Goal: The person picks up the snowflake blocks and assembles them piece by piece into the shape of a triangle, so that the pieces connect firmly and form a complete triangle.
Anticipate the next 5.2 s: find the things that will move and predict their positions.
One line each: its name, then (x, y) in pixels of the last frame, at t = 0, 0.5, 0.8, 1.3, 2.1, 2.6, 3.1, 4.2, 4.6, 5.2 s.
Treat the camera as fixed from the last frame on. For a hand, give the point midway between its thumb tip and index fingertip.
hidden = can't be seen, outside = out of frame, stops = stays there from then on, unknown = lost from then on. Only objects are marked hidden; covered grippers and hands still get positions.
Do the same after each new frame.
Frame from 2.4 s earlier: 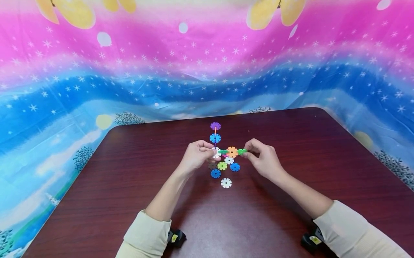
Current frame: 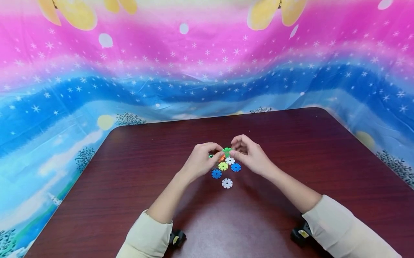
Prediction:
blue snowflake block: (236, 167) (236, 167) (235, 167) (236, 167) (237, 152) (234, 153) (231, 155) (229, 154) (224, 152) (217, 150)
left hand: (227, 155) (217, 153) (215, 152) (216, 153) (223, 157) (224, 158) (224, 157) (223, 156) (219, 155) (212, 152)
right hand: (233, 149) (236, 162) (238, 166) (240, 166) (240, 150) (237, 150) (235, 152) (232, 149) (231, 150) (232, 161)

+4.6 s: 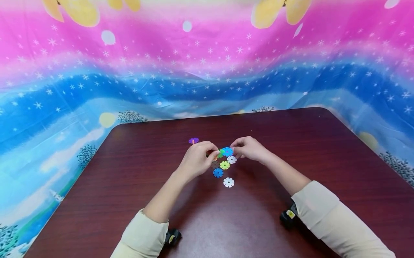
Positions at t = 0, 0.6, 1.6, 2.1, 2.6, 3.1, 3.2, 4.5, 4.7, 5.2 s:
blue snowflake block: (227, 151) (220, 149) (221, 150) (224, 153) (228, 154) (226, 154) (226, 155) (234, 152) (235, 154) (231, 151)
white snowflake block: (232, 160) (232, 160) (236, 160) (240, 152) (238, 153) (235, 153) (235, 155) (243, 151) (245, 153) (239, 149)
left hand: (221, 154) (214, 151) (215, 153) (218, 156) (221, 158) (219, 157) (218, 157) (193, 135) (197, 139) (194, 136)
right hand: (233, 150) (233, 160) (240, 159) (246, 151) (242, 152) (240, 153) (239, 154) (247, 151) stops

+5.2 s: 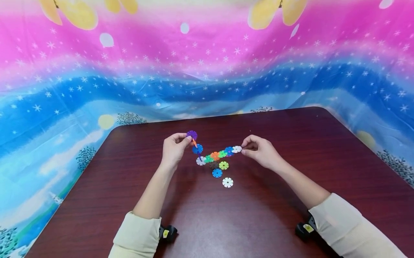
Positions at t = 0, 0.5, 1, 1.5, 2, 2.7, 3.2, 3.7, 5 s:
multicolored snowflake block assembly: (211, 155) (201, 134) (199, 132) (202, 134) (206, 136) (217, 144) (222, 147) (225, 148) (218, 136)
blue snowflake block: (229, 151) (214, 126) (211, 123) (215, 125) (220, 129) (231, 139) (240, 147) (243, 149) (234, 134)
white snowflake block: (237, 149) (219, 123) (216, 119) (220, 122) (224, 126) hidden hidden hidden (239, 134)
pink snowflake block: (227, 152) (227, 152) (227, 154) (229, 154) (229, 152) (230, 134) (225, 135) (227, 137) (215, 120)
left hand: (192, 137) (187, 133) (186, 132) (190, 132) (194, 133) (209, 137) (216, 141) (219, 141) (209, 129)
right hand: (244, 150) (234, 155) (230, 153) (232, 153) (234, 150) (234, 132) (230, 132) (231, 134) (230, 180)

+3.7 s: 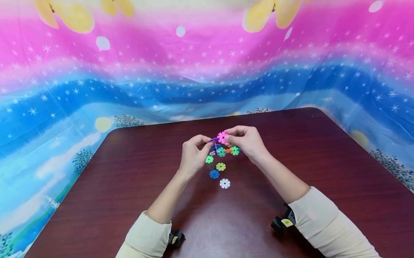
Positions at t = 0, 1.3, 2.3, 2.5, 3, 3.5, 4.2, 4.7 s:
multicolored snowflake block assembly: (221, 149) (215, 137) (212, 143) (215, 148) (216, 151) (219, 153) (220, 156) (219, 159)
blue snowflake block: (239, 149) (230, 135) (234, 149) (235, 152) (238, 159) (241, 160) (247, 160) (242, 164)
white snowflake block: hidden (235, 134) (240, 150) (241, 153) (244, 161) (247, 162) (254, 162) (248, 165)
pink snowflake block: (223, 138) (212, 124) (215, 124) (217, 127) (218, 132) (220, 134) (219, 137) (220, 140)
white snowflake block: (224, 183) (225, 184) (228, 154) (233, 133) (231, 132) (233, 133) (230, 136) (229, 139)
left hand: (215, 142) (206, 130) (207, 128) (210, 130) (210, 135) (212, 137) (212, 142) (214, 144)
right hand: (227, 135) (227, 180) (230, 153) (237, 133) (235, 131) (237, 132) (233, 135) (231, 139)

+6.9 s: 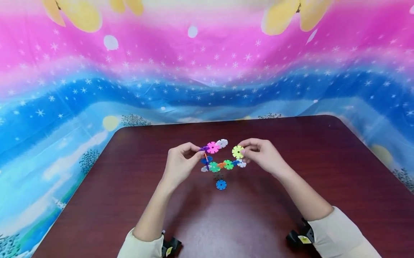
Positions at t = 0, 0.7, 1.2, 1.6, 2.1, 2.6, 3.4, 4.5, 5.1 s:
multicolored snowflake block assembly: (215, 162) (221, 166) (225, 169) (223, 170) (210, 168) (186, 163) (186, 164) (205, 178) (205, 181)
blue snowflake block: (235, 163) (241, 169) (246, 172) (243, 171) (227, 168) (201, 160) (202, 161) (224, 183) (224, 188)
white snowflake block: (242, 163) (247, 169) (253, 173) (249, 171) (233, 167) (206, 158) (207, 159) (230, 183) (230, 188)
pink snowflake block: (213, 148) (221, 152) (225, 155) (220, 157) (203, 156) (173, 152) (174, 152) (199, 164) (201, 165)
white snowflake block: (223, 143) (231, 149) (234, 152) (229, 154) (213, 153) (184, 147) (184, 148) (210, 162) (211, 163)
yellow snowflake block: (238, 152) (241, 149) (243, 150) (238, 152) (222, 150) (192, 144) (192, 144) (219, 162) (221, 162)
blue snowflake block: (221, 185) (221, 185) (221, 185) (221, 185) (221, 185) (221, 185) (223, 184) (232, 159) (231, 160)
left hand: (206, 153) (214, 158) (217, 161) (224, 155) (217, 154) (188, 149) (188, 149) (215, 166) (216, 166)
right hand: (242, 150) (245, 145) (244, 148) (240, 149) (233, 152) (225, 181) (227, 183) (237, 159) (234, 162)

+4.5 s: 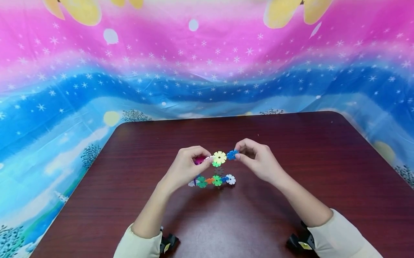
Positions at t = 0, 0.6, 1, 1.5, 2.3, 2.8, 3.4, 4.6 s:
multicolored snowflake block assembly: (205, 174) (206, 177) (206, 178) (195, 175) (183, 173) (186, 174) (194, 174) (199, 173)
blue snowflake block: (224, 179) (224, 184) (224, 184) (212, 181) (201, 177) (204, 179) (211, 179) (215, 178)
white snowflake block: (230, 179) (231, 184) (230, 185) (218, 181) (207, 177) (210, 179) (217, 180) (221, 178)
pink snowflake block: (199, 160) (201, 161) (201, 160) (187, 159) (174, 158) (178, 158) (187, 158) (191, 158)
white snowflake block: (210, 158) (211, 159) (211, 159) (198, 157) (184, 155) (189, 156) (198, 156) (201, 156)
yellow snowflake block: (219, 158) (221, 159) (221, 159) (207, 156) (193, 152) (197, 154) (207, 154) (210, 155)
blue snowflake block: (233, 155) (232, 156) (230, 156) (217, 152) (201, 149) (206, 150) (216, 151) (220, 152)
brown snowflake block: (219, 171) (219, 171) (219, 171) (219, 171) (219, 171) (221, 171) (230, 146) (228, 152)
left hand: (215, 162) (217, 162) (217, 162) (202, 159) (189, 157) (193, 158) (203, 159) (205, 160)
right hand: (238, 155) (235, 158) (233, 157) (226, 154) (219, 171) (223, 170) (232, 145) (229, 150)

